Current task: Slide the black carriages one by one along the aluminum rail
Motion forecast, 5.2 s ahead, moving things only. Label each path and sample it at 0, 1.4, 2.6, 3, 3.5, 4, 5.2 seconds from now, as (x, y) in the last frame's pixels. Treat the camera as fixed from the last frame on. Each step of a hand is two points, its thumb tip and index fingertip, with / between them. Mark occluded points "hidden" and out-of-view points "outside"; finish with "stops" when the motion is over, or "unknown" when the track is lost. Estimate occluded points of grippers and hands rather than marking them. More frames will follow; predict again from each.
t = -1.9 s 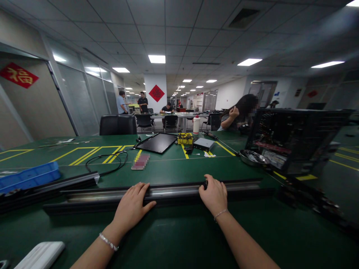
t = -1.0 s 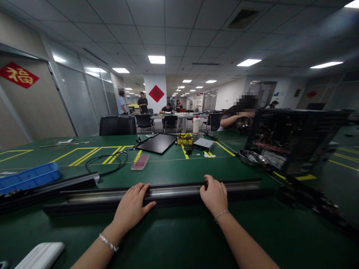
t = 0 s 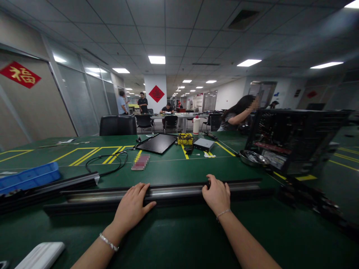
small black carriage: (208, 184) (211, 184) (212, 184) (214, 183) (215, 183) (219, 183) (223, 182)
right hand: (208, 187)/(207, 177) (209, 187)/(208, 176) (212, 187)/(209, 176) (213, 187)/(214, 176) (214, 186)/(215, 176) (217, 186)/(217, 174) (222, 186)/(222, 174)

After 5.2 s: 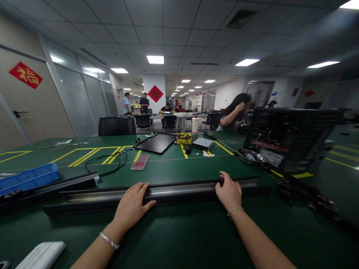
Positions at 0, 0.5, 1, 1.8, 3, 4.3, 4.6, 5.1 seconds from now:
small black carriage: (221, 181) (223, 181) (224, 182) (225, 181) (230, 180) (237, 180) (238, 179) (240, 179)
right hand: (220, 184)/(220, 173) (223, 183)/(222, 173) (223, 183)/(222, 173) (224, 184)/(224, 173) (228, 183)/(229, 172) (235, 182)/(236, 172) (236, 182)/(237, 172) (237, 181)/(239, 172)

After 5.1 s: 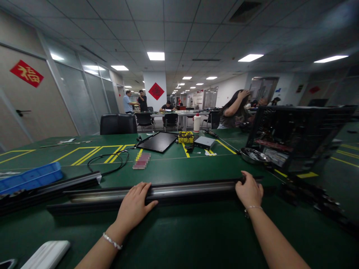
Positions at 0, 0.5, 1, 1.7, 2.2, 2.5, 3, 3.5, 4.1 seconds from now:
small black carriage: (243, 179) (247, 178) (255, 181) (261, 180) (265, 180) (267, 179) (271, 179) (273, 179) (275, 179)
right hand: (240, 181)/(242, 172) (244, 180)/(243, 172) (248, 180)/(253, 177) (253, 178)/(259, 176) (257, 178)/(263, 177) (259, 177)/(265, 176) (262, 177)/(268, 176) (265, 177)/(270, 177) (266, 177)/(272, 178)

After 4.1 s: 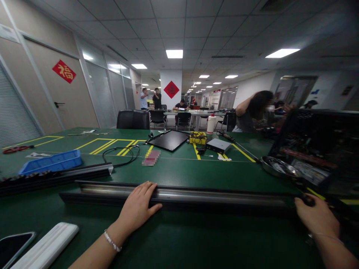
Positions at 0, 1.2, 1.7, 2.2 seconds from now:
left hand: (159, 204)/(157, 185) (158, 202)/(158, 194) (141, 180)/(139, 179) unknown

